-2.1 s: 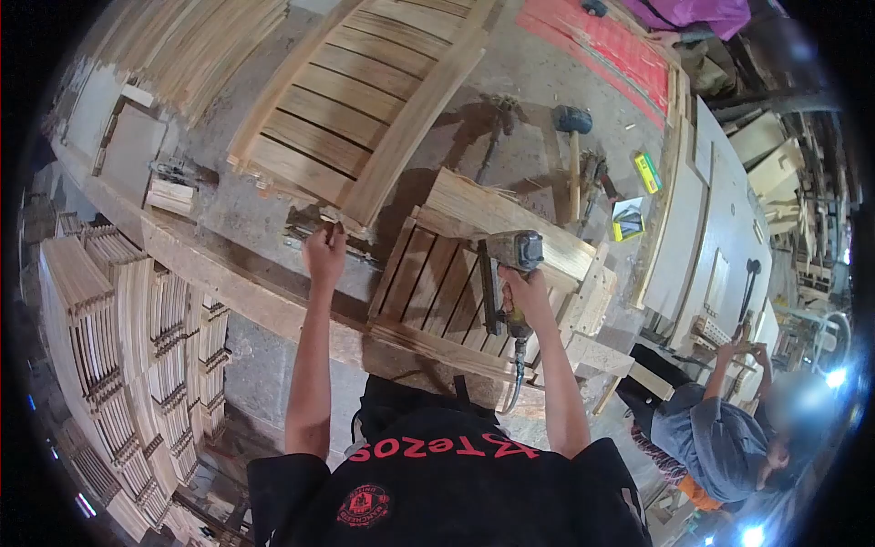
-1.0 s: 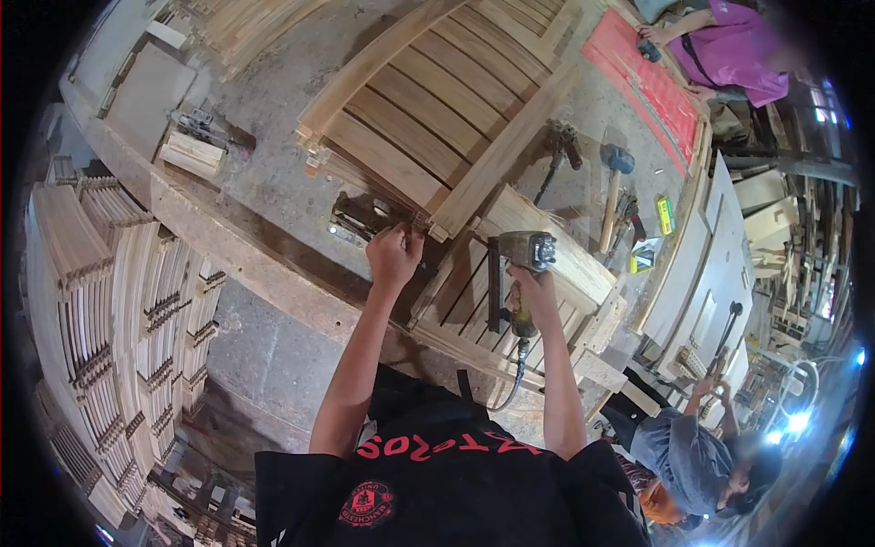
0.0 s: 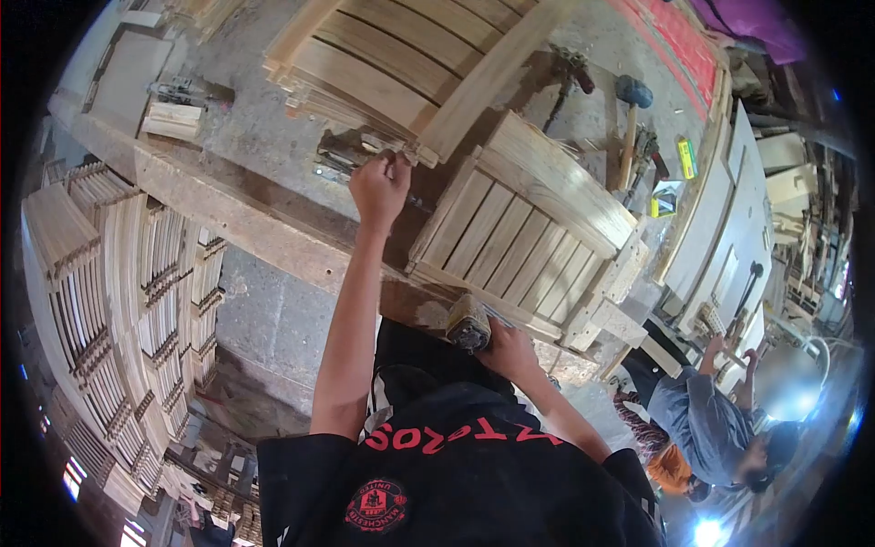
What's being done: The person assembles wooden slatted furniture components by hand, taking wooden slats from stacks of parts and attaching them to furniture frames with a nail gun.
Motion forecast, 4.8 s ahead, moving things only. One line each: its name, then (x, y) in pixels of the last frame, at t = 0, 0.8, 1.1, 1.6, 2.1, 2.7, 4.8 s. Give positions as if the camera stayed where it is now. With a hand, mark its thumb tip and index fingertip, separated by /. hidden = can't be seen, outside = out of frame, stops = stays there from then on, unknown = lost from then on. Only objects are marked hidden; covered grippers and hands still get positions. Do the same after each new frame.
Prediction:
pneumatic nail gun: (473, 325) (528, 348) (548, 360) (589, 350) (597, 346) (605, 340) (605, 340)
red-handled metal toggle clamp: (645, 157) (645, 157) (645, 157) (645, 157) (664, 160) (655, 150) (655, 150)
metal toggle clamp: (349, 161) (384, 172) (391, 176) (386, 176) hidden hidden hidden
left hand: (403, 156)/(397, 162) (388, 152)/(388, 165) (375, 153)/(381, 161) (381, 216)/(354, 205) (564, 69)/(575, 86) (588, 208)/(574, 201) unknown
right hand: (476, 350)/(489, 323) (540, 378)/(552, 349) (559, 387)/(570, 362) (607, 350)/(605, 345) (724, 176)/(710, 157) (585, 223)/(603, 213) (489, 275)/(485, 264)

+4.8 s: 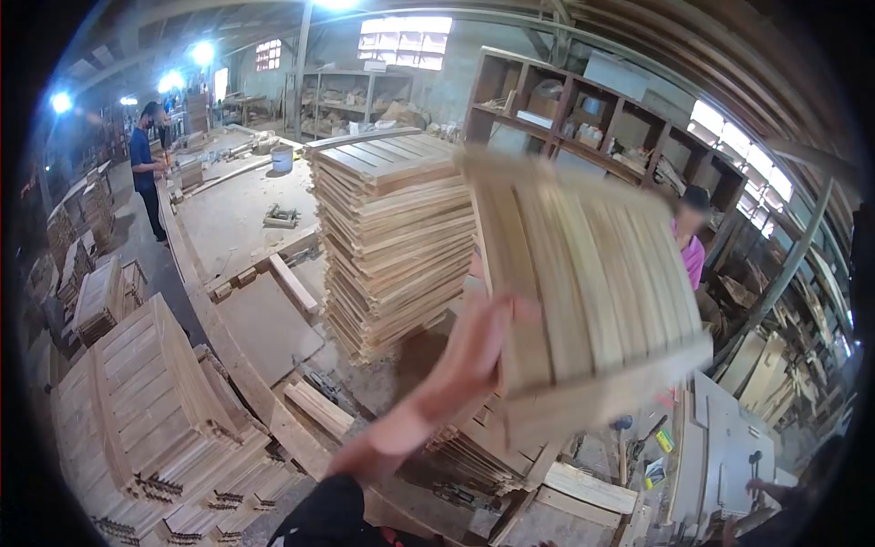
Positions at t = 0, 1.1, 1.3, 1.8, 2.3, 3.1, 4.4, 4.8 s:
slatted wooden panel: (588, 294) (430, 158) (428, 158) (446, 123) (417, 152) (421, 150) (417, 152) (388, 141)
left hand: (533, 347)/(534, 307) (413, 180)/(406, 171) (411, 185)/(405, 174) (401, 123)/(402, 115) (412, 169)/(403, 154) (424, 172)/(406, 162) (385, 176)/(377, 158) (381, 176)/(370, 156)
right hand: (554, 543)/(549, 541) (456, 479)/(457, 479) (439, 466)/(442, 465) (430, 474)/(433, 474) (427, 479)/(429, 478) (450, 493)/(452, 493) (663, 467)/(656, 463) (572, 270)/(565, 271)

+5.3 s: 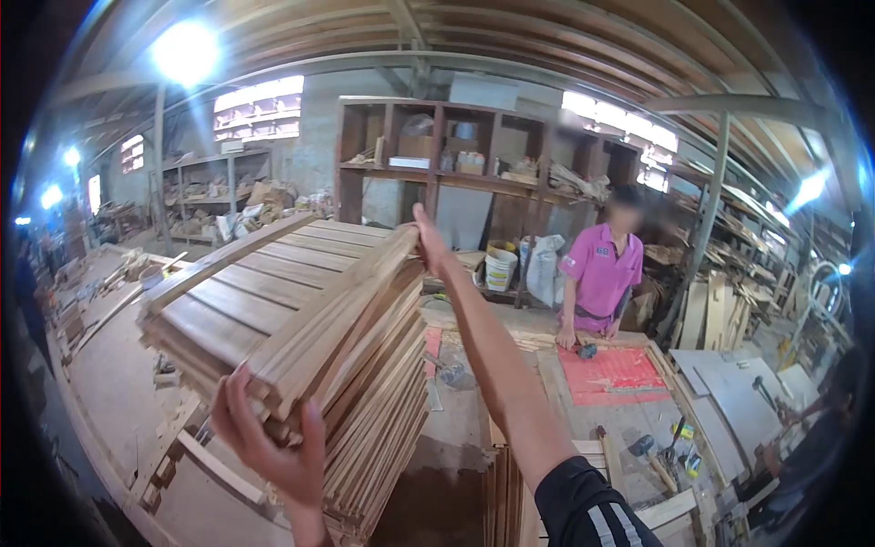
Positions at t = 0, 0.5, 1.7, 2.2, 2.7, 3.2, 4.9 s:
slatted wooden panel: (280, 290) (296, 292) (315, 272) stops
slatted wooden panel: (581, 458) (581, 458) (581, 458) (581, 458) (581, 458) outside (689, 544)
left hand: (298, 403)/(238, 371) (275, 413)/(222, 373) outside outside/(556, 546) outside outside outside

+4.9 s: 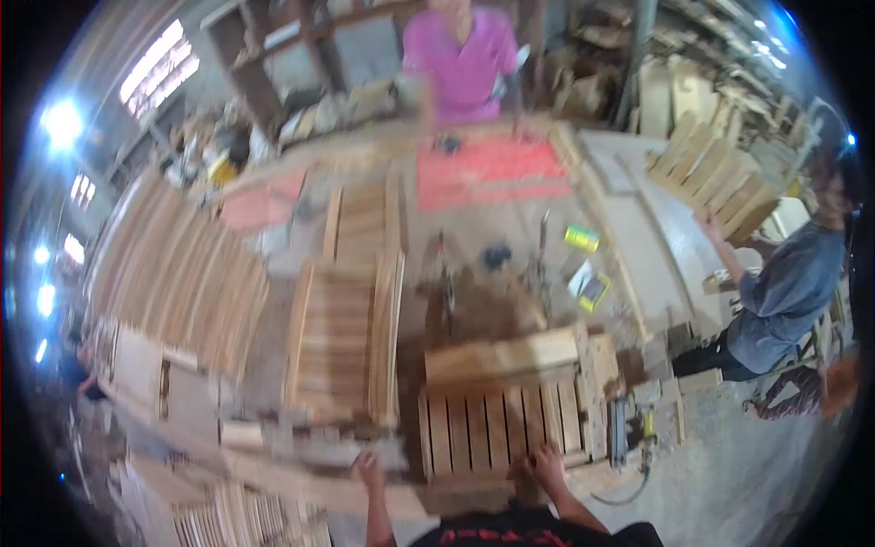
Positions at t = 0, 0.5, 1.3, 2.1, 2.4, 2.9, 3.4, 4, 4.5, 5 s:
metal toggle clamp: (314, 453) (314, 453) hidden (365, 429) (360, 434) (378, 430) hidden hidden hidden (398, 426)
left hand: (370, 454)/(368, 449) (289, 415)/(284, 410) (391, 426)/(392, 424) (381, 422)/(378, 413) (372, 429)/(370, 434) (434, 460)/(429, 455) (448, 228)/(440, 228) (439, 258)/(442, 273) (455, 292)/(454, 299) (405, 424)/(404, 425)
right hand: (527, 460)/(534, 456) (525, 457)/(533, 450) (524, 457)/(534, 451) (530, 440)/(526, 447) (524, 448)/(529, 451) (525, 457)/(532, 452) (549, 213)/(553, 210) (537, 245)/(541, 259) (581, 297)/(582, 295) (640, 414)/(642, 408)

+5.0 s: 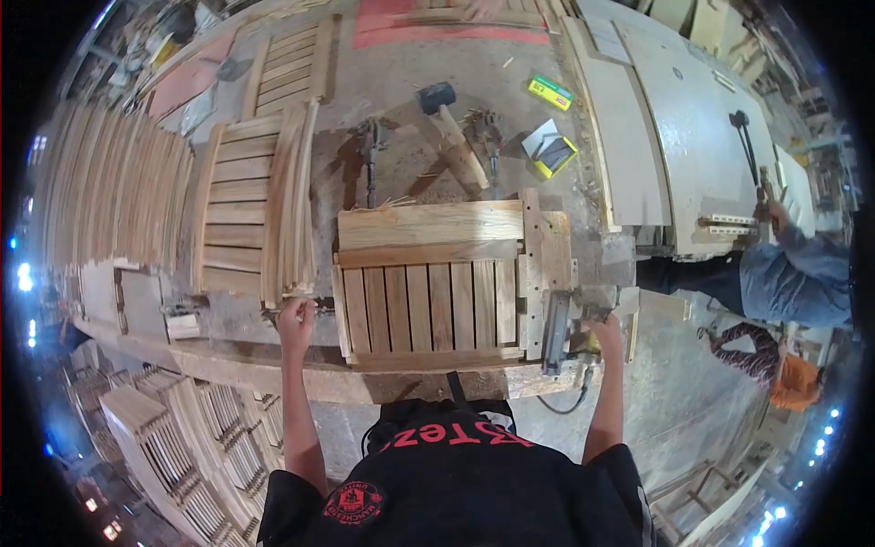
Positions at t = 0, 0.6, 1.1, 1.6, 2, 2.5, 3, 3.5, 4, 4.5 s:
pneumatic nail gun: (574, 328) (528, 289) (503, 287) (419, 276) (370, 278) (383, 349) (362, 380) (401, 385) (469, 381) (508, 380)
metal toggle clamp: (301, 306) (288, 308) (286, 310) (280, 311) (266, 318) (256, 321) (256, 325) (263, 321) (277, 315) (286, 312)
left hand: (307, 303)/(308, 304) (276, 307)/(276, 313) (283, 302)/(283, 305) (287, 301)/(283, 303) (281, 303)/(281, 303) (286, 302)/(282, 302) (279, 302)/(279, 302) stops
right hand: (588, 321)/(592, 313) (520, 279)/(522, 285) (494, 280)/(496, 290) (408, 279)/(415, 284) (358, 281)/(367, 283) (387, 371)/(389, 356) (374, 397)/(370, 369) (415, 404)/(414, 373) (482, 401)/(485, 372) (518, 399)/(521, 371)

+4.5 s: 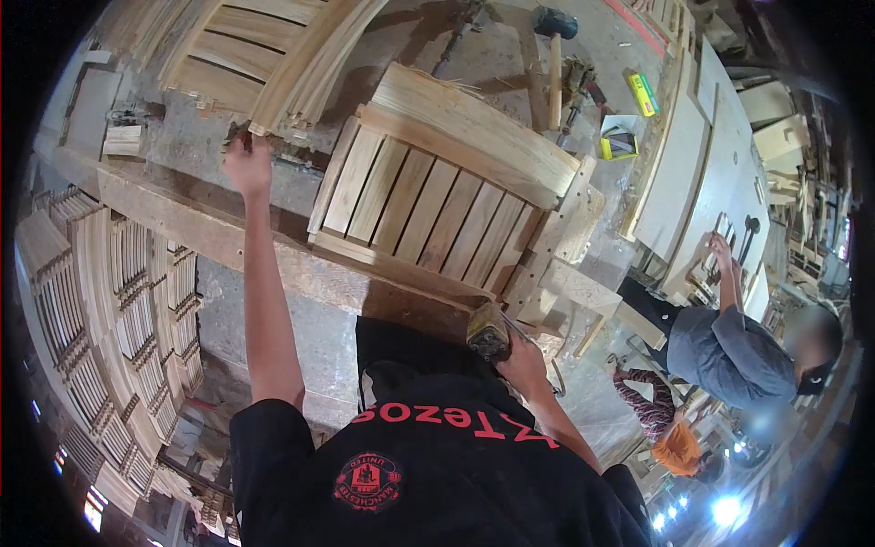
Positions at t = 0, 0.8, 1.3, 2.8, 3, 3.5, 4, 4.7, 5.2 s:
pneumatic nail gun: (492, 332) (506, 342) (470, 325) (584, 311) (584, 311) (584, 311) (584, 311) hidden hidden
slatted wooden panel: (427, 212) (427, 212) (427, 212) (427, 212) (427, 212) (418, 207) (421, 206) (479, 191) hidden
metal toggle clamp: (262, 150) (271, 150) (260, 150) hidden (223, 142) (223, 142) (223, 142) (223, 142) hidden
narrow wooden spacer strip: (332, 174) (332, 174) (332, 174) (332, 174) (332, 174) (335, 168) (335, 157) (248, 276) hidden
left hand: (257, 130)/(259, 132) (257, 129)/(258, 144) (260, 131)/(255, 137) outside outside (332, 217)/(310, 200) (352, 212)/(324, 183) (466, 284)/(433, 258) unknown
right hand: (495, 356)/(507, 327) (501, 369)/(515, 338) (469, 356)/(480, 323) (717, 69)/(685, 34) (631, 122)/(604, 99) (475, 201)/(505, 176) (531, 173)/(552, 159) (532, 268)/(533, 261) (405, 99)/(409, 87)

